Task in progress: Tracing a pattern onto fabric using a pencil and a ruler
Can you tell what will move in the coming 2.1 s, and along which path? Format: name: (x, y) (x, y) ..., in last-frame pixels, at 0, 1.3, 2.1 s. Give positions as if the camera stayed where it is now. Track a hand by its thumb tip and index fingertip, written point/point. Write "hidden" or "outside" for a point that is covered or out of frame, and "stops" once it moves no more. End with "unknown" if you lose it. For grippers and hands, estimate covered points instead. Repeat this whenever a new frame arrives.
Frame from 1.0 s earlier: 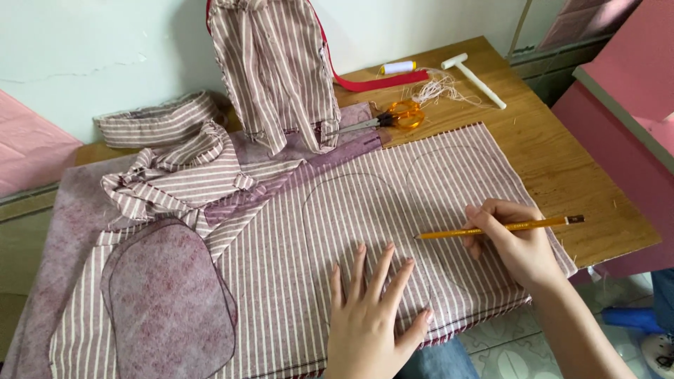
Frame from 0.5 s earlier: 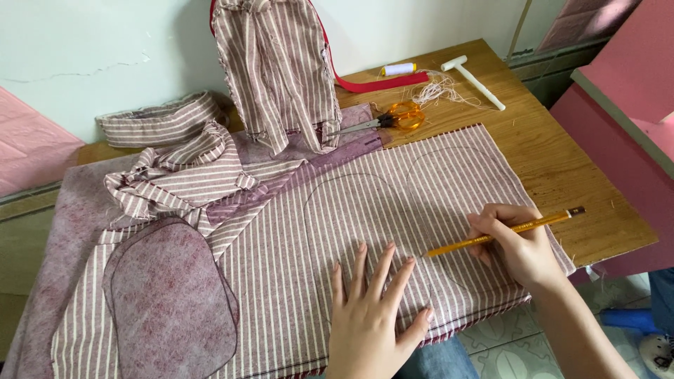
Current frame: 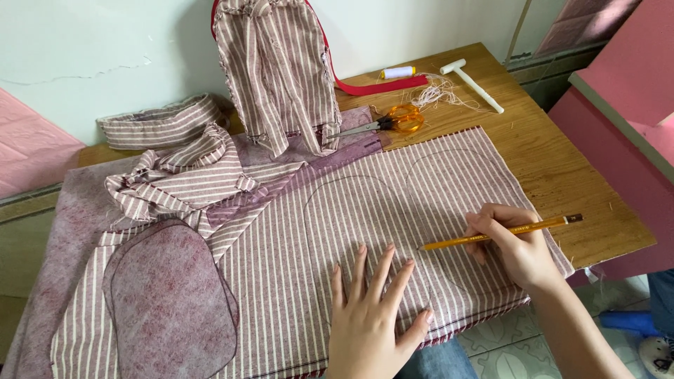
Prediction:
right hand: (469, 215)/(469, 241) (469, 229)/(481, 258) (472, 224)/(475, 250)

